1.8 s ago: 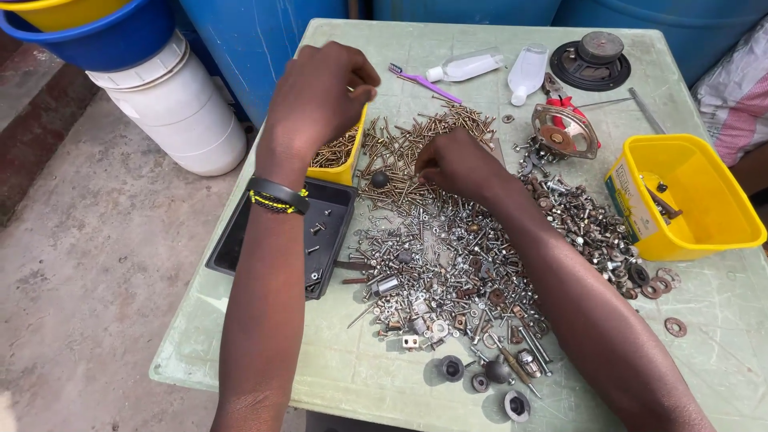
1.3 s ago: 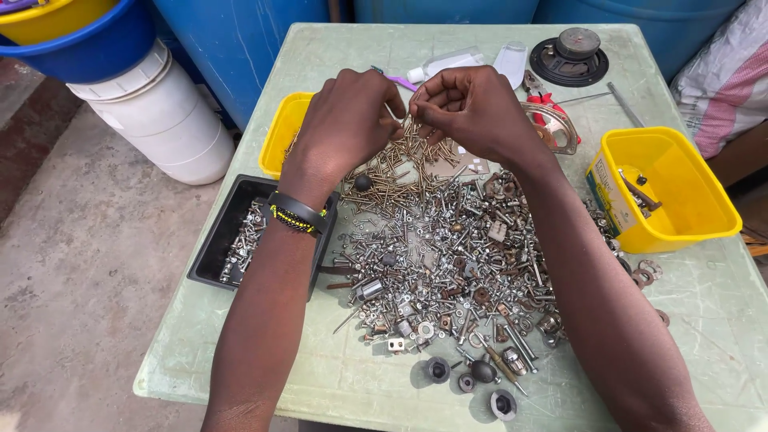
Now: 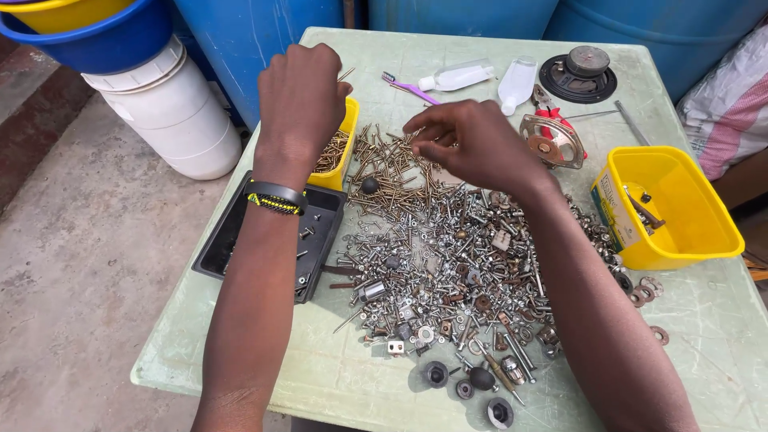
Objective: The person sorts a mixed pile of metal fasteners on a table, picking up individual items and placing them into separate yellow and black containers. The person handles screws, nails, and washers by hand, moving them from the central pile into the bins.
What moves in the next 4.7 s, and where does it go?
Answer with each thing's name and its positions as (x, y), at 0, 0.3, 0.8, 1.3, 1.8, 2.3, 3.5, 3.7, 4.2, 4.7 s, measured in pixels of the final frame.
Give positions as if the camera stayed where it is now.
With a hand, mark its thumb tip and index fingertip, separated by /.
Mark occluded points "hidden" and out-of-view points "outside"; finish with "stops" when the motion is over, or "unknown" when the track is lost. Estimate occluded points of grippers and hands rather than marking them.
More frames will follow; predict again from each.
brass screw: hidden hidden (407, 161) (379, 111) hidden hidden hidden hidden hidden hidden
bunch of brass screws: hidden hidden hidden hidden hidden hidden hidden hidden (398, 191) (411, 140)
left hand: (348, 89)/(336, 82) (362, 90)/(352, 62) (385, 133)/(390, 108) (364, 115)/(363, 119) (371, 167)/(379, 163) (389, 176)/(396, 164) (314, 195)/(317, 177) (330, 201)/(328, 190) (334, 178)/(360, 145) (394, 158)/(403, 118)
right hand: (412, 150)/(406, 127) (395, 211)/(382, 182) (415, 165)/(408, 170) (415, 156)/(409, 125) (437, 220)/(422, 199) (435, 218)/(423, 197) (401, 202)/(390, 177) (390, 217)/(376, 192) (403, 202)/(396, 193) (410, 150)/(410, 131)

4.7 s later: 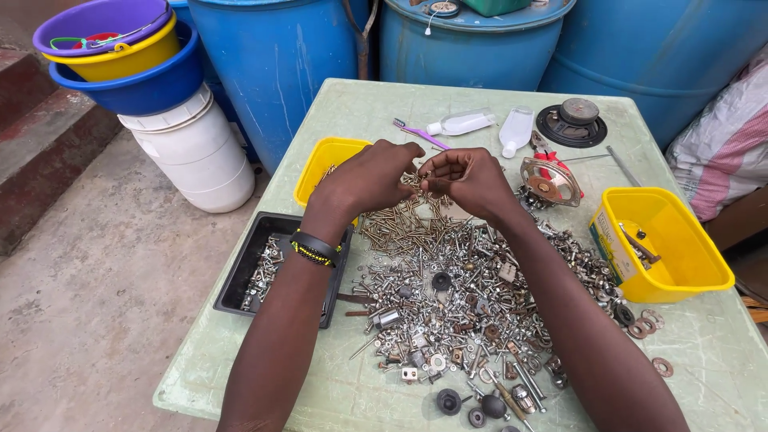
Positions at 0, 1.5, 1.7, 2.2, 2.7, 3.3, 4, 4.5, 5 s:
bunch of brass screws: (422, 180) (435, 188) (421, 201) (421, 204) (439, 209) (435, 213) (440, 191) (435, 176) (441, 186)
brass screw: hidden hidden hidden (407, 170) (372, 145) hidden hidden hidden hidden
left hand: (408, 195)/(415, 161) (329, 131)/(337, 123) (396, 168)/(414, 156) (405, 183)/(419, 177) (359, 137)/(367, 123) (415, 185)/(425, 187) (430, 182)/(432, 174) (428, 167)/(423, 164) (433, 180)/(423, 170)
right hand: (421, 189)/(421, 171) (431, 174)/(412, 163) (417, 187)/(400, 168) (418, 201)/(397, 174) (427, 200)/(403, 199) (420, 212)/(395, 174) (432, 169)/(418, 146) (432, 160)/(419, 137) (428, 167)/(418, 153)

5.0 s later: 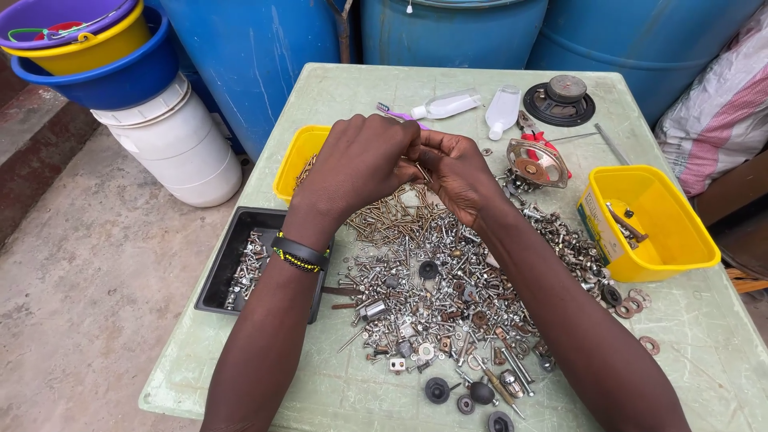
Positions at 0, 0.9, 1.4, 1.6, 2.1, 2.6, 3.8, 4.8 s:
bunch of brass screws: (424, 173) (422, 168) (429, 158) (426, 157) (419, 149) hidden hidden hidden
left hand: (413, 168)/(403, 158) (325, 113)/(326, 93) (419, 147)/(414, 127) (357, 117)/(351, 110) (416, 170)/(416, 166) (333, 139)/(318, 127) (375, 182)/(387, 159) (380, 146)/(381, 159)
right hand: (409, 154)/(398, 139) (410, 149)/(391, 129) (421, 129)/(409, 101) (421, 126)/(403, 99) (419, 118)/(405, 84) (413, 179)/(400, 162) (401, 184)/(399, 168) (406, 157)/(395, 171)

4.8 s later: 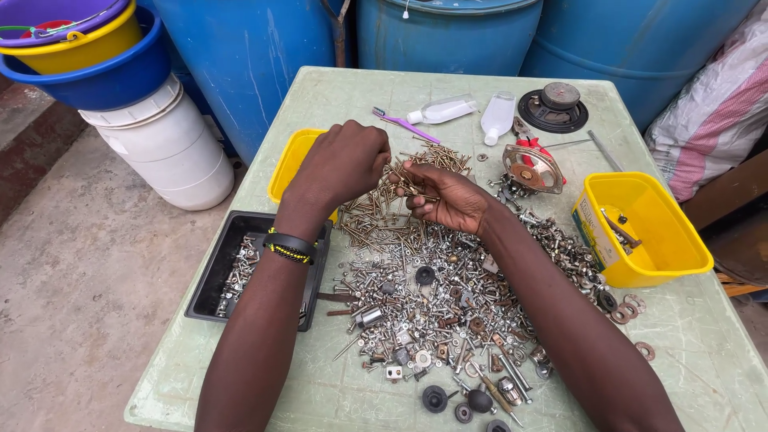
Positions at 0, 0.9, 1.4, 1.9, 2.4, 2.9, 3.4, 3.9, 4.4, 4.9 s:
bunch of brass screws: (412, 190) (416, 175) (432, 168) (426, 167) (425, 167) (432, 165) (405, 180) (408, 185) (410, 189) (425, 173)
brass screw: hidden hidden hidden hidden (409, 164) (310, 148) hidden hidden hidden hidden
left hand: (378, 151)/(379, 163) (380, 176)/(394, 163) (341, 177)/(344, 175) (355, 148)/(359, 144) (400, 167)/(394, 180) (298, 138)/(295, 144) (386, 163)/(401, 158) (379, 166)/(384, 164) (286, 155)/(297, 134) (406, 173)/(409, 167)
right hand: (403, 162)/(393, 175) (410, 159)/(393, 158) (424, 156)/(410, 148) (420, 145)/(400, 146) (421, 148)/(403, 139) (425, 147)/(408, 137) (404, 173)/(385, 161) (405, 178)/(383, 169) (403, 190)/(384, 180) (421, 151)/(405, 144)

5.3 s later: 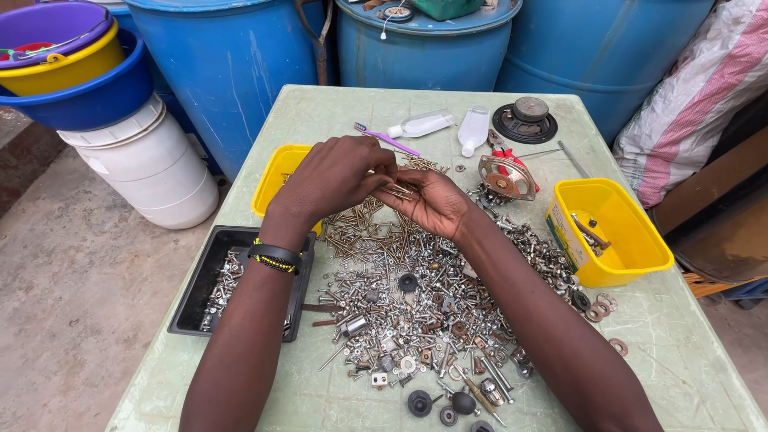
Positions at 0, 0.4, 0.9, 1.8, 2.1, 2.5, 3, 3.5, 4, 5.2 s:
bunch of brass screws: (400, 191) (394, 221) (407, 195) (389, 189) (396, 191) (400, 188) (398, 187) (397, 182) (398, 181) (415, 165)
left hand: (388, 179)/(388, 179) (289, 173)/(294, 174) (398, 202)/(397, 197) (326, 167)/(336, 161) (384, 196)/(385, 180) (386, 195)/(390, 179) (384, 184)/(394, 170) (367, 186)/(375, 181) (306, 167)/(322, 155) (400, 190)/(400, 163)
right hand: (391, 170)/(377, 165) (378, 207)/(355, 207) (400, 172)/(385, 166) (384, 182)/(368, 164) (391, 178)/(376, 163) (394, 173)/(381, 159) (387, 173)/(376, 159) (390, 170)/(374, 152) (391, 172)/(376, 148) (401, 155)/(384, 120)

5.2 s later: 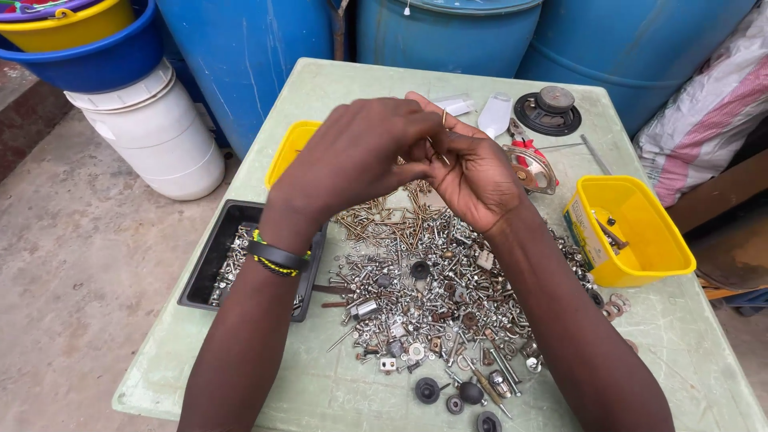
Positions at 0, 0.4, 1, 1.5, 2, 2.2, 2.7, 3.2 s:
bunch of brass screws: (443, 150) (430, 156) (443, 139) (448, 126) (451, 133) (442, 134) hidden hidden
long brass screw: hidden hidden hidden hidden (452, 129) (442, 130) (419, 146) (295, 41)
left hand: (428, 176)/(431, 147) (419, 153)/(427, 150) (379, 112)/(385, 99) (447, 154)/(425, 152) (312, 130)/(313, 134) (326, 137)/(327, 131) (405, 134)/(415, 128) (280, 39)/(273, 39)
right hand: (431, 138)/(414, 100) (429, 135)/(408, 115) (435, 129)/(413, 107) (442, 119)/(414, 95) (452, 125)/(421, 100) (441, 134)/(414, 104) (420, 156)/(387, 120) (372, 67)/(344, 55)

